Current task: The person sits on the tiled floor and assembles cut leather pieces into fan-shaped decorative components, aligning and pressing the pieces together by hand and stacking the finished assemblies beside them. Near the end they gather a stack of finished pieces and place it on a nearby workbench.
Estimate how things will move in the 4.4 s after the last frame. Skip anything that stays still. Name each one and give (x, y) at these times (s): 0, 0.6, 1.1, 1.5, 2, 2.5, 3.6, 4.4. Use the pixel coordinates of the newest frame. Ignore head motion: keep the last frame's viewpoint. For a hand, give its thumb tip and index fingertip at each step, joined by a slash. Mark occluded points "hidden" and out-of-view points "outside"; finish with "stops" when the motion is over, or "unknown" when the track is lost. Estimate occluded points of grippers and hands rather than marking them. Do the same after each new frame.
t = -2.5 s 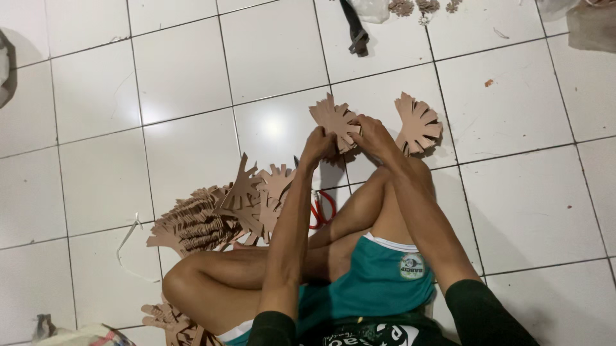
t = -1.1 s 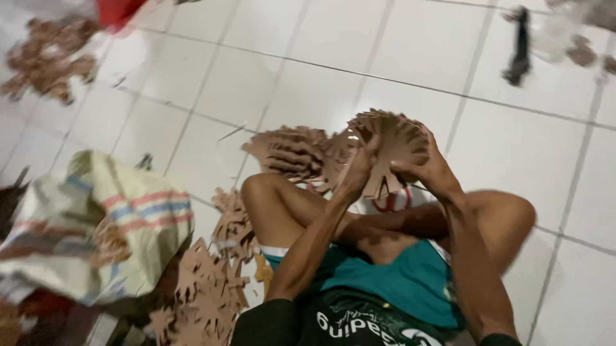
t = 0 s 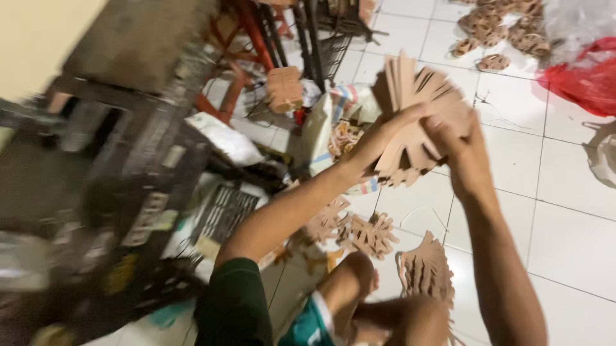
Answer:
stack of fan-shaped tan leather pieces: (419, 117) (256, 44) outside outside outside (176, 4) (176, 4) hidden
left hand: (419, 107)/(431, 112) (236, 15)/(264, 33) outside outside (162, 4)/(184, 19) (176, 41)/(186, 65) outside outside
right hand: (438, 125)/(446, 106) (256, 28)/(295, 18) outside outside (176, 4)/outside (283, 267)/(309, 267) outside outside

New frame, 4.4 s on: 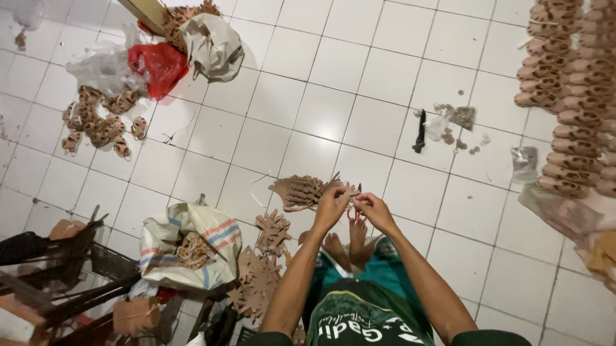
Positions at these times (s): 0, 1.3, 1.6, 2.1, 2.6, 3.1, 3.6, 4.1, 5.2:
small bunch of tan leather cutouts: (335, 185) (335, 185) (335, 185) (339, 193) (347, 203) (349, 205) (347, 208) (338, 210) (339, 197)
red-handled scissors: (358, 200) (358, 200) (354, 215) (369, 222) stops
left hand: (349, 198)/(343, 191) (319, 198)/(317, 194) (326, 204)/(320, 200) (327, 201)/(317, 196) (340, 213)/(330, 209) (325, 213)/(327, 205) (330, 209)/(333, 203) (331, 217)/(327, 216) (331, 209)/(329, 202)
right hand: (357, 202)/(356, 201) (346, 202)/(348, 191) (345, 219)/(345, 208) (352, 203)/(354, 197) (355, 214)/(358, 211) (357, 210)/(370, 197) (345, 215)/(348, 209) (338, 214)/(339, 208) (344, 202)/(345, 205)

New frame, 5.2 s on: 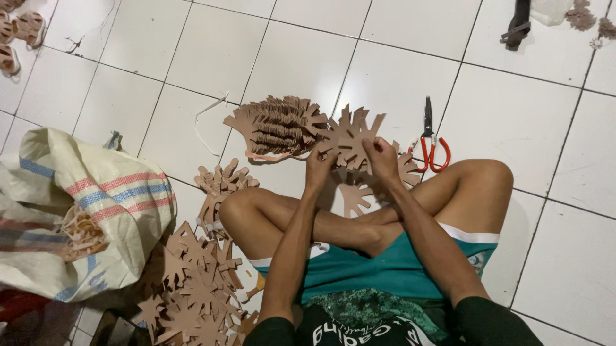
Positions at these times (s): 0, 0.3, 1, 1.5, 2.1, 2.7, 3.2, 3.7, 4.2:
small bunch of tan leather cutouts: (351, 137) (355, 142) (359, 137) (354, 149) (358, 151) (410, 127) (392, 174) (405, 147) (359, 154)
left hand: (336, 152)/(333, 140) (350, 160)/(348, 145) (332, 146)/(338, 147) (328, 139)/(341, 142) (336, 141)/(347, 143) (354, 178)/(355, 167) (340, 169)/(343, 154) (336, 152)/(334, 152) (334, 152)/(338, 144)
right hand: (362, 136)/(363, 145) (350, 148)/(360, 138) (386, 127)/(373, 124) (352, 152)/(356, 158) (349, 147)/(349, 141) (407, 132)/(406, 128) (399, 180)/(390, 161) (406, 143)/(403, 137) (362, 163)/(366, 147)

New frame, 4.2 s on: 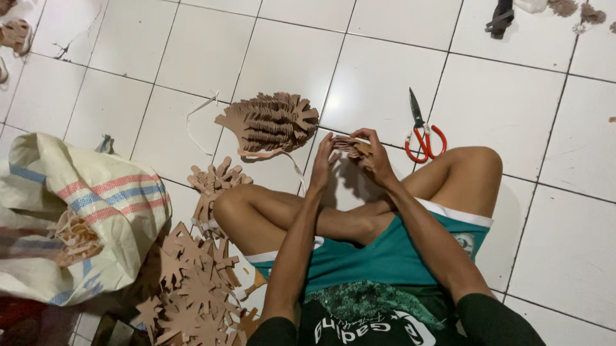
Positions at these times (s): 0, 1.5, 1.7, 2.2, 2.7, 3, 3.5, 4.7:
thick stack of tan leather cutouts: (269, 122) (354, 107) (355, 114) (327, 136) (325, 142) (332, 147) (332, 156) (356, 168)
small bunch of tan leather cutouts: (350, 147) (387, 156) (354, 172) (361, 143) (359, 146) (355, 148) hidden hidden
left hand: (325, 146)/(329, 139) (335, 104)/(340, 79) (374, 108)/(390, 62) (309, 105)/(289, 109) (291, 122)/(269, 117) (302, 123)/(292, 131) (305, 131)/(308, 138) (322, 145)/(340, 150)
right hand: (354, 156)/(357, 140) (382, 144)/(375, 142) (348, 164)/(338, 165) (352, 135)/(355, 134) (354, 140)/(352, 142) (347, 144)/(349, 142) (334, 157)/(338, 146) (347, 155)/(343, 159)

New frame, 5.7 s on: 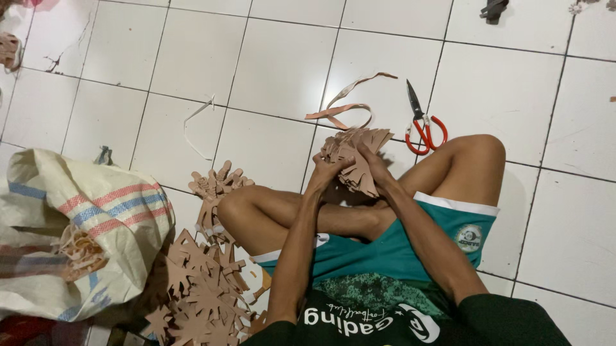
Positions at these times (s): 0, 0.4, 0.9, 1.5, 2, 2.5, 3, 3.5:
thick stack of tan leather cutouts: (354, 161) (319, 158) (319, 158) (341, 166) (352, 158) (359, 155) stops
left hand: (352, 158)/(328, 153) (294, 163)/(305, 155) (287, 163)/(303, 150) (311, 169)/(328, 156) (345, 162)/(327, 145) (352, 158)/(337, 152) (335, 152)/(334, 152) (333, 151)/(336, 145)
right hand: (361, 144)/(350, 147) (356, 132)/(343, 129) (353, 116)/(352, 115) (361, 151)/(358, 153) (363, 159)/(367, 167) (358, 161)/(357, 153) (366, 163)/(362, 154) (355, 161)/(355, 152)

